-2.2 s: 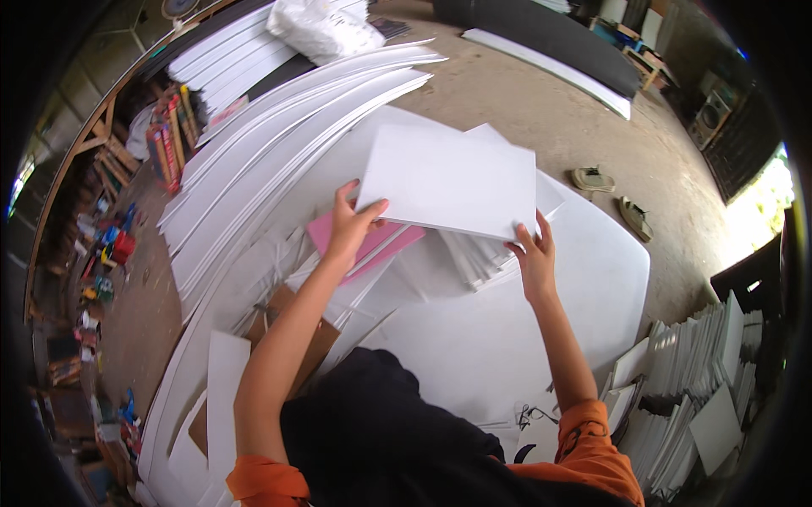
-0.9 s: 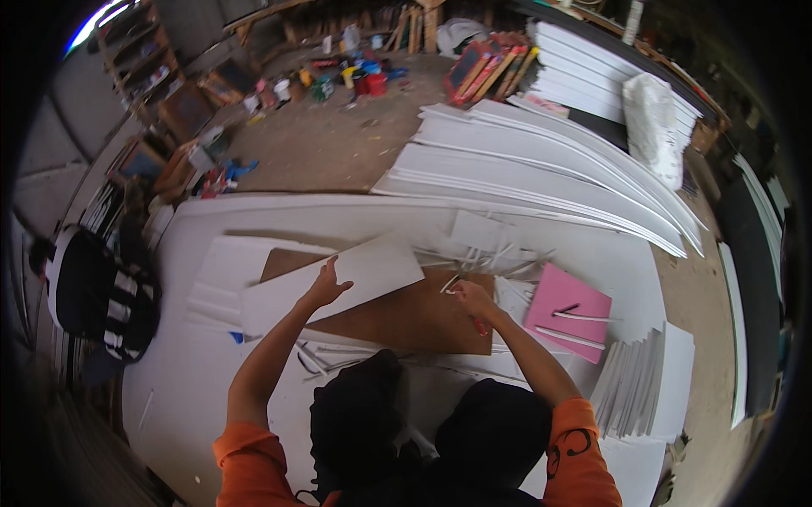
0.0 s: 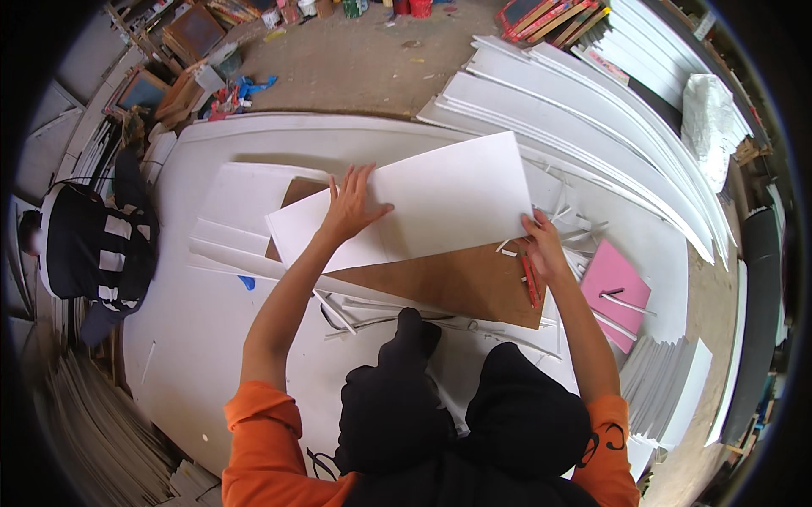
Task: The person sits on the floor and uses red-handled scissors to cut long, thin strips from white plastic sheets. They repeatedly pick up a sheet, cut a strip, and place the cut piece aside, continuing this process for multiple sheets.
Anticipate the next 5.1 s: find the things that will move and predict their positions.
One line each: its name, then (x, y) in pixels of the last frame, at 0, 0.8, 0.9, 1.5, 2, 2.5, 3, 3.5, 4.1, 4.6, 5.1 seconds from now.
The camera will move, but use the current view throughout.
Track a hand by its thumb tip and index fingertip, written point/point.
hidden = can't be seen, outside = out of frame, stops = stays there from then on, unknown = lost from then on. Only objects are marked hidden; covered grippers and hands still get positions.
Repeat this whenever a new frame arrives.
white foam sheet: (406, 207) (432, 224) (441, 228) (516, 223) (558, 265) (548, 255) (556, 254) (558, 252) (561, 254) (566, 248) (563, 256)
red-handled cutter: (529, 273) (541, 252) (553, 255) (629, 312) (642, 290) (608, 269) (559, 265) (556, 269) (550, 246) (545, 231) (553, 272)
left hand: (387, 206)/(373, 165) (402, 207)/(390, 191) (407, 212)/(396, 194) (485, 204)/(485, 190) (519, 238)/(516, 222) (501, 223)/(503, 207) (521, 218)/(514, 212) (522, 219)/(516, 210) (520, 224)/(515, 218) (517, 220)/(512, 211) (516, 230)/(514, 216)
right hand: (525, 218)/(519, 212) (528, 268)/(540, 262) (534, 268)/(546, 263) (609, 304)/(613, 304) (628, 276)/(622, 275) (598, 256)/(584, 261) (544, 265)/(546, 273) (539, 268)/(544, 278) (535, 237)/(532, 252) (524, 238)/(529, 236) (531, 276)/(536, 273)

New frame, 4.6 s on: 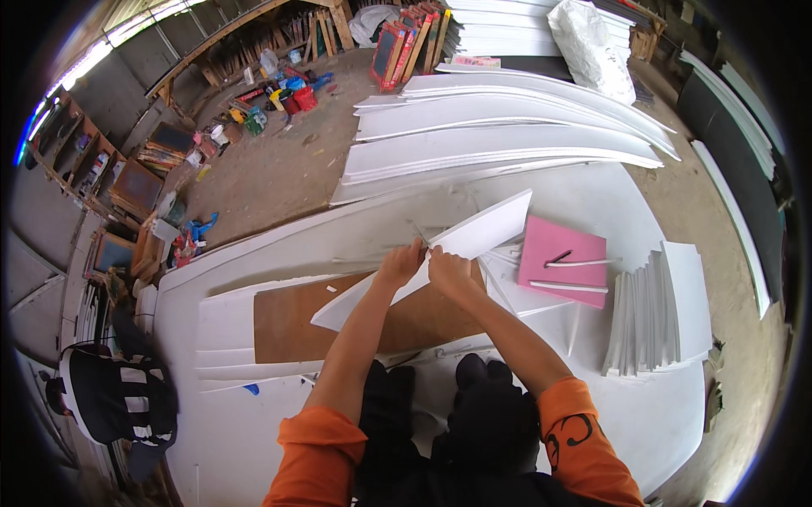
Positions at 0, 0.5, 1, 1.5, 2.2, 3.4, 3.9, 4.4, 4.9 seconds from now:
red-handled cutter: (431, 250) (448, 279) (444, 275) (442, 266) (441, 269) stops
left hand: (424, 251)/(417, 245) (427, 259)/(423, 249) (430, 265)/(425, 254) (436, 253)/(434, 249) (432, 253)/(431, 249) (435, 254)/(431, 241) (433, 257)/(421, 246) (428, 257)/(417, 247) (433, 261)/(423, 251)
right hand: (434, 262)/(439, 258) (450, 290)/(456, 286) (442, 289)/(449, 274) (441, 282)/(447, 269) (441, 285)/(447, 273) (440, 284)/(445, 275) (439, 278)/(444, 278) (441, 287)/(443, 283) (440, 283)/(444, 275)

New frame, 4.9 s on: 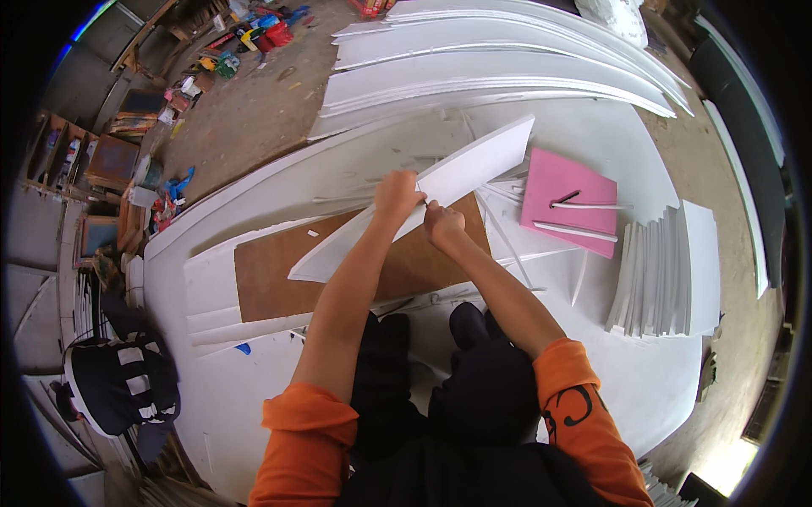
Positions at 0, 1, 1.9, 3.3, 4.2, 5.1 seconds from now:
white foam sheet: (416, 195) (414, 199) (415, 199) (410, 198) (421, 123) (441, 214)
red-handled cutter: (431, 209) (433, 213) (436, 221) (453, 243) (506, 121) (512, 139)
left hand: (424, 197)/(412, 186) (427, 193)/(413, 184) (425, 193)/(410, 185) (423, 181)/(410, 175) (376, 98)/(359, 113) (476, 173)/(464, 150)
right hand: (433, 221)/(437, 212) (434, 226)/(439, 216) (439, 233)/(442, 227) (452, 252)/(461, 247) (477, 124)/(486, 122) (495, 131)/(489, 150)

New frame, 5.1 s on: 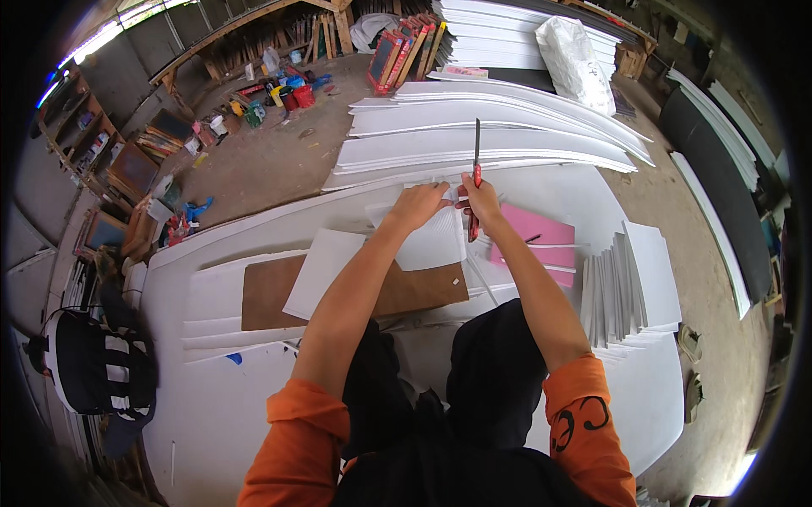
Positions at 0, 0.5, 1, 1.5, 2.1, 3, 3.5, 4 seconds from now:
red-handled cutter: (476, 181) (480, 208) (458, 212) (454, 212) (446, 208) (461, 237) (460, 239) (461, 244)
left hand: (450, 204)/(443, 190) (437, 206)/(431, 191) (432, 202)/(427, 187) (433, 201)/(428, 186) (434, 207)/(432, 193) (440, 209)/(437, 197) (452, 199)/(442, 194) (448, 200)/(439, 195)
right hand: (464, 175)/(460, 190) (470, 200)/(476, 219) (457, 208)/(464, 229) (455, 211)/(461, 227) (446, 213)/(448, 216) (454, 227)/(456, 231) (455, 230)/(461, 221) (455, 235)/(458, 233)

